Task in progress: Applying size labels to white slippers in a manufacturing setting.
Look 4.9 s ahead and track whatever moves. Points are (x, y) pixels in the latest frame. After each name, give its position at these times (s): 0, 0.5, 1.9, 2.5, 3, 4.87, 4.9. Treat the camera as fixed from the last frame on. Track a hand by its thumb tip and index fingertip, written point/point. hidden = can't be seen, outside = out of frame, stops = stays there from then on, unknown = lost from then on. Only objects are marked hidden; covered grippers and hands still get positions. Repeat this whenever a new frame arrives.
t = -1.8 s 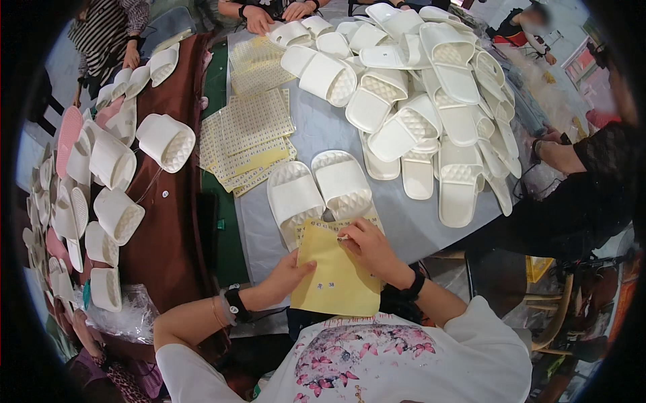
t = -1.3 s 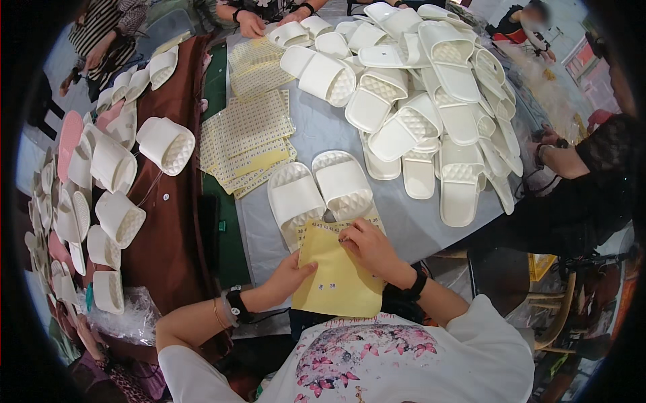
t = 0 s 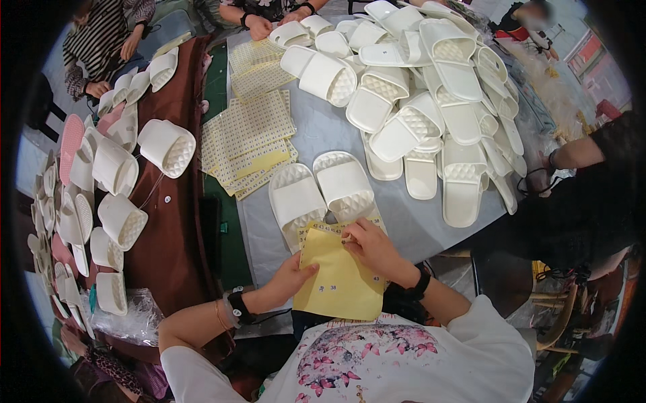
yellow size-label sheets: (340, 273) (341, 272) (242, 160) (244, 167) (294, 201) (310, 213) (306, 215)
white slipper: (298, 203) (298, 203) (298, 203) (366, 195) (476, 25) hidden hidden
white slipper: (346, 192) (346, 192) (346, 192) (396, 169) (498, 40) hidden hidden
white slipper: (122, 221) (122, 221) (122, 221) (122, 221) (122, 221) (133, 200) (131, 186)
white slipper: (167, 146) (167, 146) (167, 146) (167, 146) (167, 146) (69, 185) (63, 158)
left hand: (319, 265)/(322, 257) (320, 263)/(323, 255) (217, 177)/(222, 167) (224, 184)/(229, 170) (263, 200)/(272, 194) (290, 205)/(298, 190) (288, 206)/(297, 191)
right hand: (349, 246)/(350, 238) (359, 232)/(360, 228) (360, 230)/(358, 220) (355, 214)/(362, 202) (482, 41)/(482, 42) (95, 159)/(100, 175) (93, 137)/(95, 157)

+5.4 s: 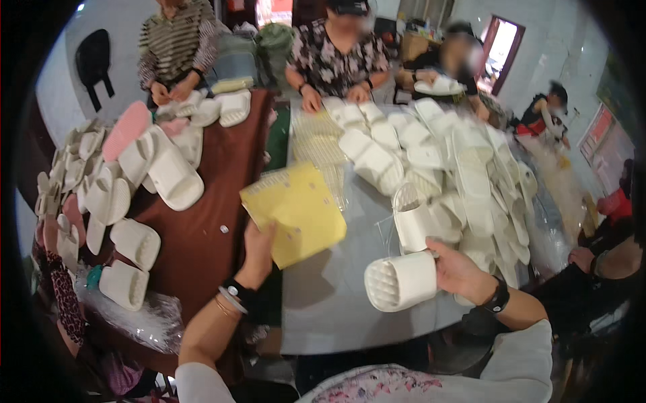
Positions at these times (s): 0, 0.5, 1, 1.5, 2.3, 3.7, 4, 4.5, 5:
yellow size-label sheets: (295, 213) (291, 211) (298, 214) (324, 243) (334, 259) (351, 294) (350, 294) (361, 309) (358, 314)
white slipper: (406, 279) (329, 258) stops
white slipper: (411, 219) (389, 268) (380, 283) (374, 250) stops
small round size sticker: hidden hidden (330, 203) (342, 218) (361, 240) (381, 280) (380, 280) (389, 299) (387, 303)
left hand: (275, 221)/(274, 210) (270, 219)/(271, 209) (275, 222)/(276, 213) (307, 245)/(314, 238) (312, 257)/(314, 249) (331, 291)/(332, 281) (330, 290)/(331, 282) (338, 305)/(339, 295) (337, 311)/(339, 299)
right hand: (426, 244)/(413, 246) (362, 277)/(357, 275) (395, 277)/(390, 248) (390, 278)/(388, 264) (377, 298)/(377, 294) (376, 307)/(381, 302) (376, 302)/(381, 298) (404, 289)/(405, 285) (381, 301)/(382, 297)

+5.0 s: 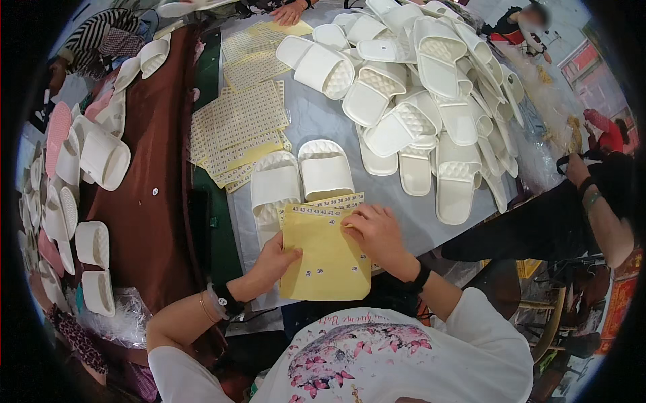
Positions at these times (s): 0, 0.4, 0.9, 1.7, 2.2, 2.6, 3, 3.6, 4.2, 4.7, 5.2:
yellow size-label sheets: (326, 250) (327, 251) (327, 247) (324, 251) (325, 250) (323, 249) (327, 252) (268, 183) (244, 160) (252, 158) (246, 157)
small round size sticker: (358, 231) (356, 235) hidden hidden hidden hidden (377, 235) hidden hidden hidden (336, 222)
left hand: (302, 250)/(303, 234) (301, 251)/(303, 234) (298, 254)/(302, 248) (301, 251)/(304, 237) (301, 250)/(303, 236) (301, 250)/(303, 236) (299, 245)/(304, 230) (238, 188)/(243, 171) (215, 171)/(223, 157) (226, 174)/(228, 160) (224, 178)/(227, 162)
right hand: (351, 230)/(350, 225) (373, 211)/(372, 207) (377, 222)/(376, 217) (341, 273)/(344, 265) (333, 273)/(339, 269) (333, 266)/(339, 266) (382, 231)/(376, 231) (371, 232)/(370, 229) (345, 231)/(338, 227) (341, 219)/(338, 214) (404, 246)/(402, 253)

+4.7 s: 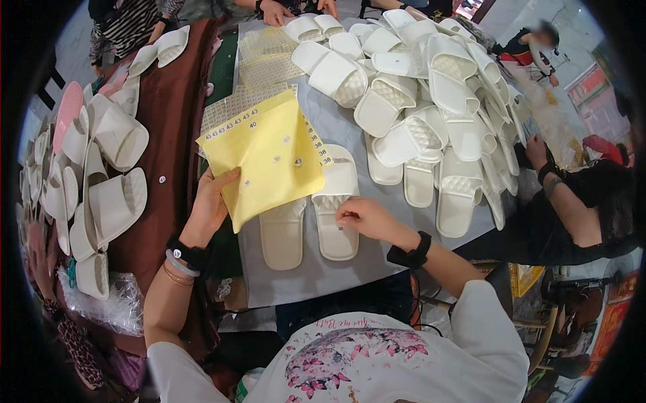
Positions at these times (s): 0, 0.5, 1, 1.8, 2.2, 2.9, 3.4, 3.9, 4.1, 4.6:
yellow size-label sheets: (262, 156) (256, 155) (264, 163) (273, 170) (270, 168) (260, 179) (213, 166) (230, 160) (237, 164) (232, 155)
left hand: (235, 170)/(238, 156) (233, 173)/(237, 157) (239, 177)/(243, 160) (248, 179)/(251, 163) (246, 178)/(249, 163) (237, 192)/(235, 175) (191, 184)/(190, 168) (206, 178)/(205, 162) (212, 181)/(211, 166) (214, 175)/(216, 160)
right hand: (343, 224)/(341, 219) (402, 255)/(399, 262) (430, 260)/(424, 268) (402, 223)/(399, 230) (399, 219)/(396, 226) (406, 221)/(402, 225) (430, 272)/(426, 266) (333, 150)/(322, 151) (327, 153)/(316, 154) (302, 218)/(303, 191)

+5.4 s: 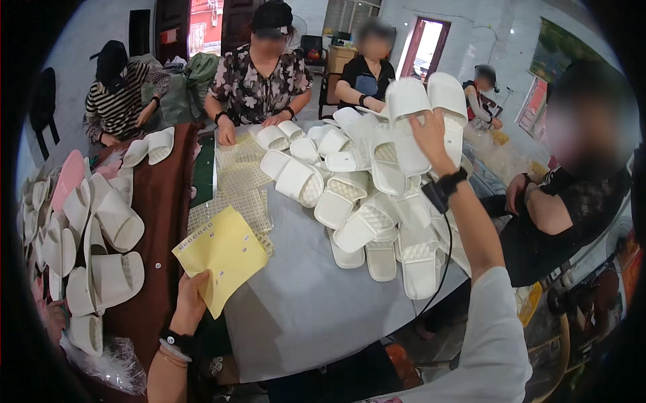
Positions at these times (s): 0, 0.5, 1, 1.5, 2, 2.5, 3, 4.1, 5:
yellow size-label sheets: (222, 257) (215, 253) (239, 289) (249, 294) (241, 258) (216, 275) (203, 250) (197, 249) (214, 253)
white slipper: (410, 125) (416, 140) (409, 137) stops
white slipper: (448, 118) (452, 146) hidden hidden hidden hidden hidden hidden hidden
white slipper: (92, 262) (92, 262) (92, 262) (92, 262) (89, 224) (101, 131) (336, 240) (257, 315) (257, 318)
white slipper: (113, 280) (113, 280) (113, 280) (113, 280) (113, 280) (113, 280) (113, 280) (298, 289) (328, 294)
left hand: (206, 272)/(206, 259) (199, 262)/(206, 255) (215, 270)/(214, 262) (222, 278)/(222, 271) (218, 279)/(218, 273) (202, 266)/(199, 257) (181, 259)/(181, 250) (177, 269)/(186, 260) (195, 268)/(195, 257)
right hand: (412, 120)/(421, 112) (416, 121)/(420, 116) (172, 244)/(168, 240) (108, 275)/(116, 270) (65, 238)/(65, 232) (114, 141)/(119, 102) (411, 255)/(387, 220) (307, 295)/(307, 269) (251, 309)/(255, 298)

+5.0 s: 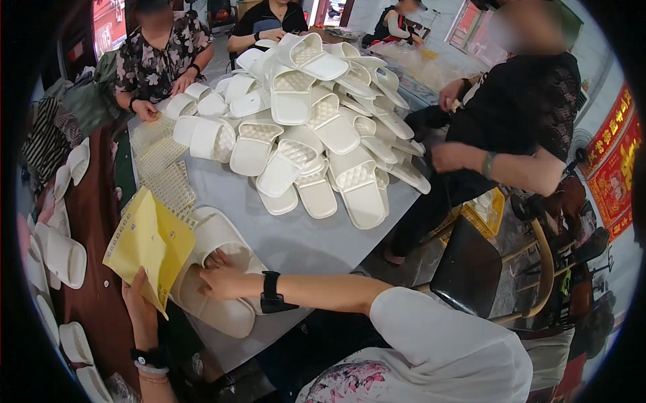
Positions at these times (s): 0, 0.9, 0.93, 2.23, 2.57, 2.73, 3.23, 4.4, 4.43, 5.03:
yellow size-label sheets: (149, 248) (202, 267) (205, 268) (210, 267) (209, 268) (209, 269) (207, 268) (193, 269) (192, 269) (178, 254)
white slipper: (212, 299) (260, 312) stops
left hand: (138, 271)/(135, 259) (179, 279)/(175, 265) (182, 280)/(178, 266) (184, 282)/(181, 268) (184, 283)/(180, 269) (186, 283)/(183, 270) (183, 284)/(181, 269) (183, 283)/(180, 265) (182, 284)/(180, 265) (165, 269)/(161, 259)
right hand: (204, 291)/(204, 278) (294, 260)/(291, 254) (294, 262)/(291, 256) (411, 125)/(418, 124) (397, 138)/(399, 131) (372, 182)/(370, 176) (294, 268)/(288, 263) (285, 264)/(283, 259) (284, 264)/(283, 260) (276, 276)/(278, 271)

